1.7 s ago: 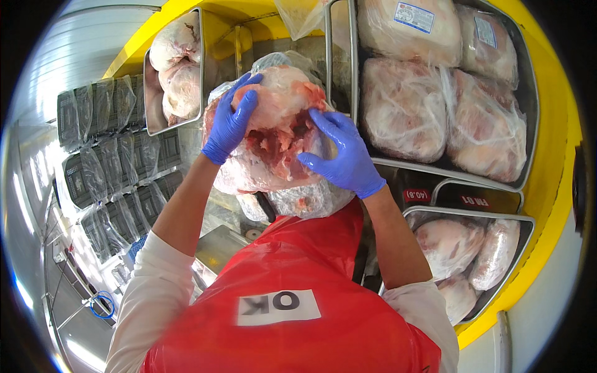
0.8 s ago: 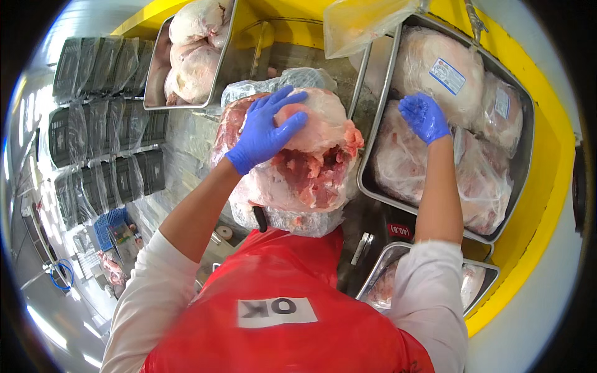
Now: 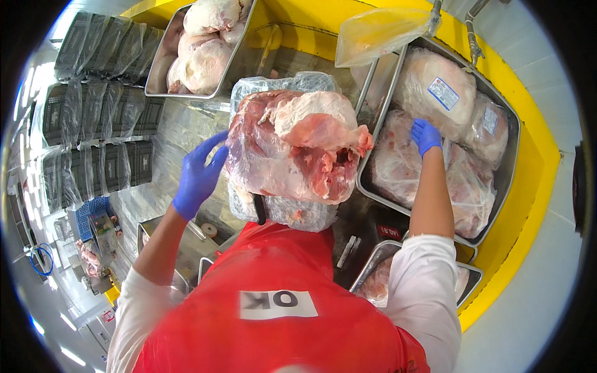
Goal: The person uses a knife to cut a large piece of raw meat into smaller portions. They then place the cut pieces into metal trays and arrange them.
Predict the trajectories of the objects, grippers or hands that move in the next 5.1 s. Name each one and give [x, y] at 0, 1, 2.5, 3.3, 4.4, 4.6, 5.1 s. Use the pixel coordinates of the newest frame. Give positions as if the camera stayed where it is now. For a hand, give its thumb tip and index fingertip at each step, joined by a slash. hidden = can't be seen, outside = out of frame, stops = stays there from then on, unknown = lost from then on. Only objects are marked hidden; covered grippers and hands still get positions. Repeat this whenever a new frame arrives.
large raw pork leg: [294, 146] [294, 146] [294, 146] [300, 146] [296, 136] [298, 137] [319, 148]
black-handled knife: [258, 203] [258, 203] [258, 192] [263, 190] [348, 246] [352, 251] [263, 268]
left hand: [226, 149]/[224, 132] [216, 106]/[277, 113] [164, 164]/[169, 156] [224, 143]/[230, 112] [304, 106]/[304, 89] [308, 96]/[313, 79] [320, 144]/[331, 95]
right hand: [421, 119]/[414, 118] [419, 114]/[413, 113] [260, 209]/[271, 200] [267, 211]/[275, 203] [350, 294]/[356, 282] [352, 292]/[362, 280] [277, 291]/[294, 279]

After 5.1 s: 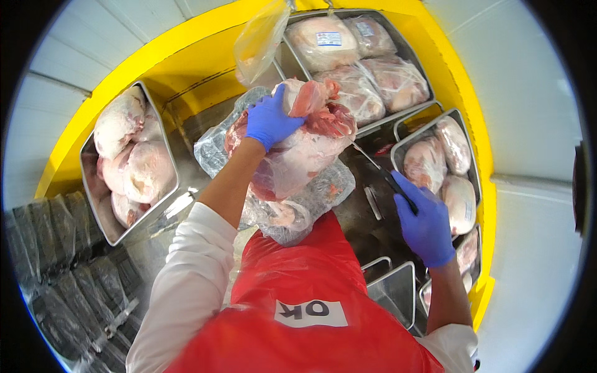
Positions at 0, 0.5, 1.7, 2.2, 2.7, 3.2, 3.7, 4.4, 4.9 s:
large raw pork leg: [294, 140] [306, 141] [296, 142] stops
black-handled knife: [384, 173] [341, 146] [344, 110] [358, 128] [366, 117] [361, 156] [365, 124] [355, 119] [351, 161]
left hand: [305, 118]/[281, 86] [306, 117]/[285, 87] [295, 117]/[276, 91] [295, 115]/[278, 92] [295, 119]/[280, 95] [293, 116]/[278, 94] stops
right hand: [399, 197]/[398, 175] [364, 179]/[359, 156] [366, 116]/[361, 111] [389, 155]/[379, 138] [396, 136]/[383, 121] [384, 194]/[377, 171] [400, 146]/[388, 126] [384, 136]/[376, 122] [363, 197]/[364, 177]

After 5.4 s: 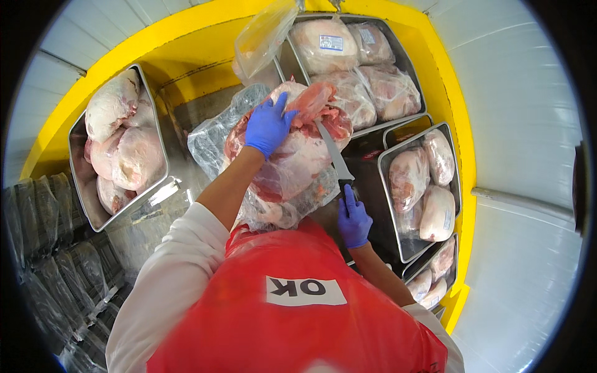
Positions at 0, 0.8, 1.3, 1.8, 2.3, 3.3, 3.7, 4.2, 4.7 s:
black-handled knife: [340, 168] [357, 187] [366, 206] [361, 214] [353, 210] [296, 207] [292, 207] [292, 207] hidden
left hand: [294, 113]/[283, 94] [290, 113]/[281, 92] [323, 137]/[316, 131] [227, 156]/[225, 156] [234, 192]/[230, 186] [141, 230]/[139, 226] [151, 173]/[151, 166] [238, 115]/[237, 122] [239, 123]/[249, 140]
right hand: [342, 201]/[348, 186] [359, 221]/[364, 204] [363, 238]/[370, 223] [358, 244]/[367, 231] [355, 240]/[364, 226] [302, 204]/[323, 200] [307, 97]/[314, 82] [324, 144]/[340, 134] [343, 126]/[334, 113]

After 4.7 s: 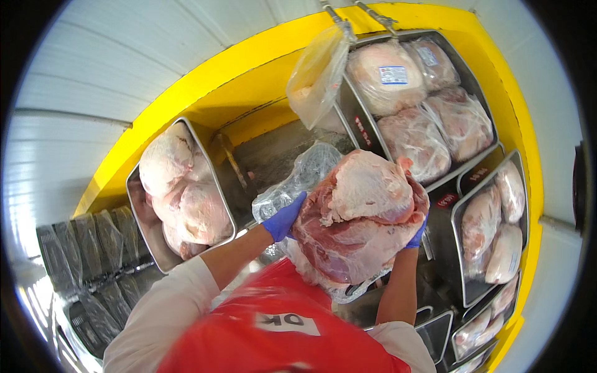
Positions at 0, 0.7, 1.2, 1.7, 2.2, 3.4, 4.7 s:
large raw pork leg: [359, 216] [367, 214] [289, 216] [149, 212] [128, 198] stops
black-handled knife: hidden hidden hidden hidden hidden [368, 274] [346, 335]
crumpled clear plastic meat wrapper: [315, 272] [315, 272] [315, 272] [315, 272] [315, 272] [315, 272] [341, 254]
left hand: [304, 193]/[318, 206] [315, 191]/[333, 200] [214, 221]/[241, 218] [126, 238]/[136, 230] [135, 227]/[144, 223] [183, 210]/[188, 209] [299, 263]/[329, 234]
right hand: [419, 201]/[408, 179] [385, 214]/[419, 184] [300, 201]/[315, 161] [103, 188]/[105, 183] [163, 237]/[172, 224] [359, 271]/[374, 270] [326, 331]/[336, 333]

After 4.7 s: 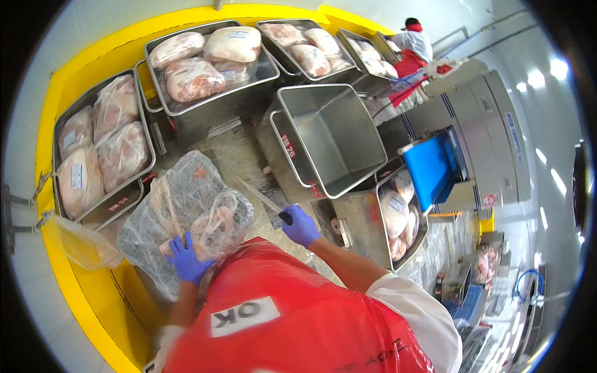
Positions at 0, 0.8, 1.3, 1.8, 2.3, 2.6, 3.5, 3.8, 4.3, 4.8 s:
black-handled knife: [271, 205] [353, 217] [414, 188] [422, 168] [427, 168] stops
crumpled clear plastic meat wrapper: [198, 222] [180, 212] [178, 229] [177, 231] [155, 209] [198, 228] [261, 167] [229, 171] [202, 130] [255, 41]
left hand: [218, 259]/[188, 233] [168, 235]/[162, 227] [157, 248]/[153, 250] [165, 244]/[163, 234] [130, 248]/[127, 227] [186, 246]/[182, 230] [178, 159]/[182, 158] [202, 181]/[201, 180] [186, 229]/[170, 213] [182, 164]/[143, 151]
right hand: [285, 222]/[288, 212] [340, 229]/[346, 230] [396, 189]/[399, 191] [418, 171]/[421, 175] [347, 155]/[349, 148] [253, 236]/[237, 193] [260, 181]/[256, 153] [230, 156]/[220, 164] [196, 119]/[195, 108] outside

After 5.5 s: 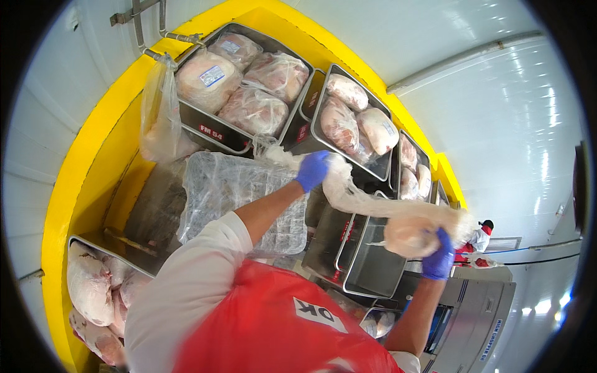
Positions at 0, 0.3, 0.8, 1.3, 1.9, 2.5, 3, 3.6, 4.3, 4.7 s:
crumpled clear plastic meat wrapper: [409, 226] [348, 188] [409, 202] [422, 245] [368, 227] [389, 195] [274, 193] [290, 183] [288, 173] [231, 129]
left hand: [330, 164]/[333, 158] [378, 193]/[377, 187] [309, 198]/[306, 158] [292, 174]/[294, 169] [399, 239]/[401, 232] [326, 218]/[311, 193] [249, 179]/[274, 180] [290, 193]/[291, 184] [158, 140]/[143, 146] [137, 130]/[137, 133]
right hand: [438, 235]/[441, 221] [356, 210]/[362, 196] [443, 226]/[439, 209] [450, 275]/[449, 261] [385, 240]/[390, 228] [429, 202]/[418, 182] [301, 188]/[295, 186] [297, 200]/[290, 194] [293, 191]/[290, 181] [231, 146]/[234, 117]

